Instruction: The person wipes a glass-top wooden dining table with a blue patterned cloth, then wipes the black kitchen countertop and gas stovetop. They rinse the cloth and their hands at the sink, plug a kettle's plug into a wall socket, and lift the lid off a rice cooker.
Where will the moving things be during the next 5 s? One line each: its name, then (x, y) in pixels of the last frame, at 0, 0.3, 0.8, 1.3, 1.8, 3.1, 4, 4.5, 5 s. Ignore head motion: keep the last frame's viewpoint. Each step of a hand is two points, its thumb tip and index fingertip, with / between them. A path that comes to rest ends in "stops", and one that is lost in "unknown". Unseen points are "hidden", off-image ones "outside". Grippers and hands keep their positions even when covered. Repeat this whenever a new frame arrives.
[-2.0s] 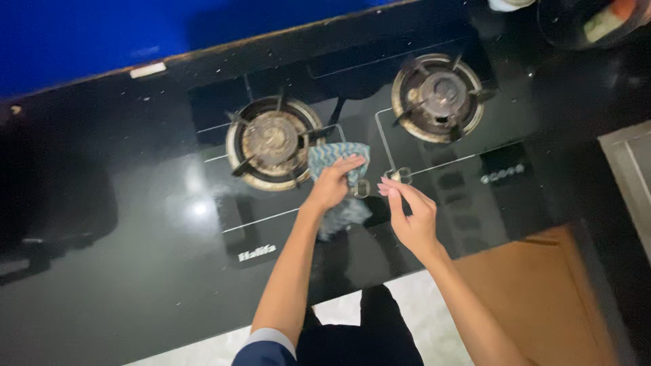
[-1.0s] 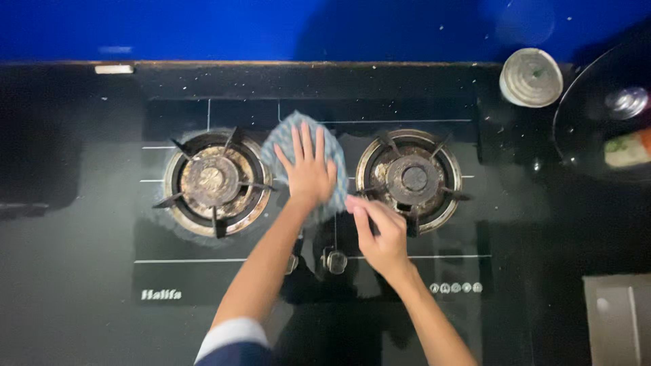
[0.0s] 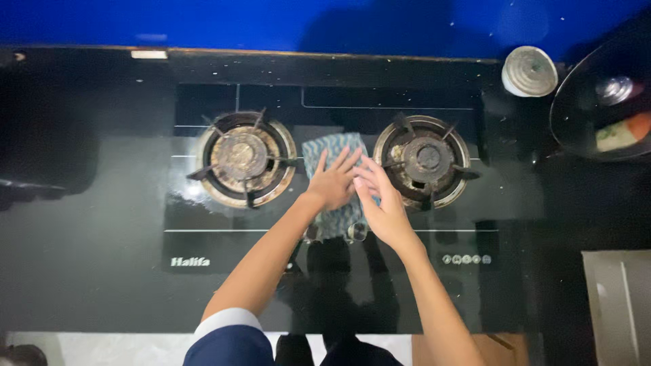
blue patterned cloth: (336, 178) (312, 203) (282, 261) (336, 246) (295, 268) (443, 231) (454, 222) (466, 223) (464, 158)
left hand: (354, 188)/(364, 161) (313, 216)/(319, 192) (289, 284)/(295, 250) (341, 235)/(341, 204) (295, 267)/(289, 235) (466, 232)/(473, 200) (445, 236)/(457, 225) (454, 252)/(453, 247) (478, 225)/(483, 215)
right hand: (359, 182)/(363, 156) (348, 197)/(342, 181) (370, 247)/(359, 233) (375, 257)/(370, 242) (371, 259)/(364, 246) (512, 259)/(498, 248) (460, 250)/(468, 228) (450, 249)/(459, 227) (458, 160)/(460, 142)

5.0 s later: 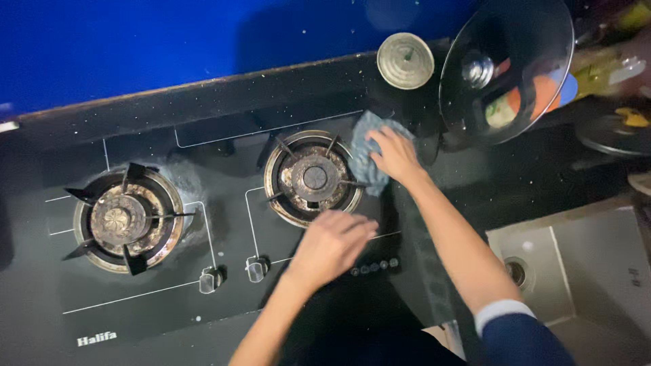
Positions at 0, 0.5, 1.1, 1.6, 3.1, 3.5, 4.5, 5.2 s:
blue patterned cloth: (376, 150) (363, 127) (266, 113) (158, 135) outside outside outside outside
left hand: (369, 239)/(373, 227) (317, 144)/(317, 139) (173, 170)/(175, 164) (87, 210)/(84, 205) (273, 316)/(272, 306) outside outside outside
right hand: (372, 153)/(369, 136) (370, 140)/(360, 123) (284, 114)/(275, 111) (187, 121)/(179, 111) (330, 292)/(316, 269) outside outside outside

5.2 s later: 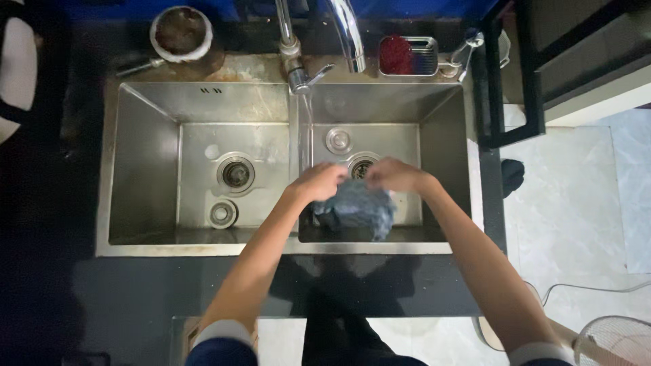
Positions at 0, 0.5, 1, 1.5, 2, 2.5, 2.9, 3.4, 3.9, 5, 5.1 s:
blue patterned cloth: (354, 208) (334, 179) (334, 170) (332, 181) (327, 192) stops
chrome faucet lever: (320, 74) (320, 74) (320, 74) (320, 74) (320, 74) (320, 74) (320, 74) (320, 74) (316, 72) (322, 94) (322, 94)
left hand: (337, 181)/(342, 179) (323, 143)/(325, 133) (347, 185)/(346, 183) (338, 180)/(340, 177) (335, 136)/(333, 130) (342, 110)/(342, 96) (344, 117)/(345, 107) (345, 131)/(345, 121) (354, 116)/(352, 99) outside outside
right hand: (373, 182)/(369, 176) (379, 162)/(378, 152) (387, 182)/(384, 178) (400, 192)/(394, 187) (389, 172)/(382, 171) (362, 115)/(344, 114) (358, 115)/(339, 110) (363, 132)/(342, 125) (414, 151)/(402, 150) outside outside

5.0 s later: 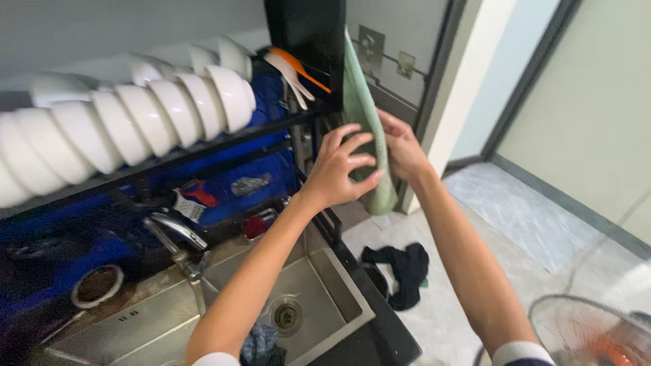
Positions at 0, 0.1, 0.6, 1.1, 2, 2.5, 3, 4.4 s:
light green hand towel: (366, 127) (371, 126) (359, 126) (362, 115) (373, 104) (347, 139) (328, 104) hidden
left hand: (374, 176)/(370, 167) (370, 126)/(363, 125) (340, 94)/(343, 62) (370, 96)/(350, 61) (376, 110)/(384, 95) (362, 138)/(349, 106) (288, 224)/(254, 196) unknown
right hand: (373, 129)/(367, 109) (364, 126)/(353, 118) (364, 145)/(349, 123) (383, 125)/(355, 109) (432, 51)/(404, 22) (404, 97)/(365, 75) (302, 184)/(298, 159) unknown

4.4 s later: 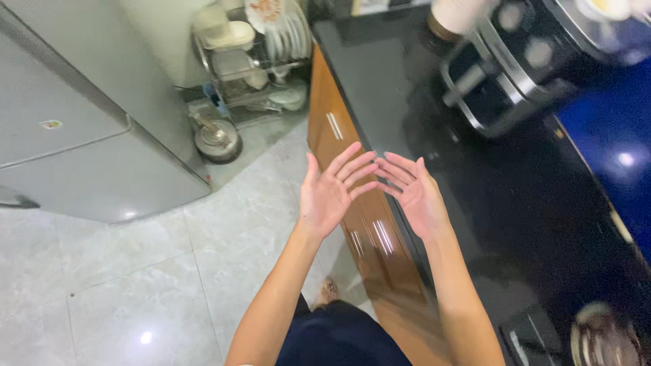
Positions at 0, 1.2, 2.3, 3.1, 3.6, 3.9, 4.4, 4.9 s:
beige electric kettle: (456, 15) (456, 15) (436, 40) (410, 298) outside outside outside outside
left hand: (306, 152)/(358, 145) (428, 22)/(433, 32) outside/(418, 36) (432, 249)/(401, 268) outside outside outside outside
right hand: (423, 158)/(389, 156) (446, 64)/(442, 65) (446, 46)/(455, 46) (423, 319)/(446, 343) outside outside outside outside

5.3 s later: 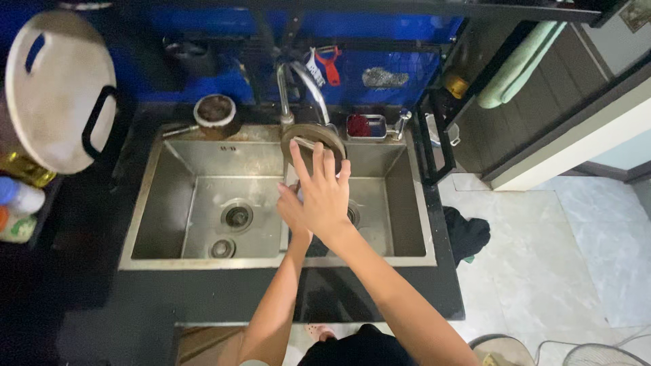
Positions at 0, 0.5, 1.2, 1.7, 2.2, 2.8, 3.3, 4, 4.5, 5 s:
beige electric kettle: (312, 168) (311, 152) (309, 165) (314, 169) (318, 159) (323, 156) (320, 159) (323, 158) (323, 155) (321, 161)
left hand: (297, 183)/(299, 187) (262, 167)/(287, 173) (229, 164)/(265, 172) (234, 160)/(275, 173) (240, 160)/(277, 167) (247, 151)/(268, 150) (246, 150)/(276, 167) (254, 155)/(281, 167) (262, 149)/(287, 164) (253, 156)/(281, 167)
right hand: (280, 185)/(296, 140) (304, 166)/(316, 123) (334, 112)/(307, 130) (320, 118)/(302, 140) (351, 167)/(335, 125) (330, 187)/(337, 138) (324, 185)/(334, 137) (325, 188)/(335, 142) (328, 186)/(337, 140) (329, 192)/(337, 144)

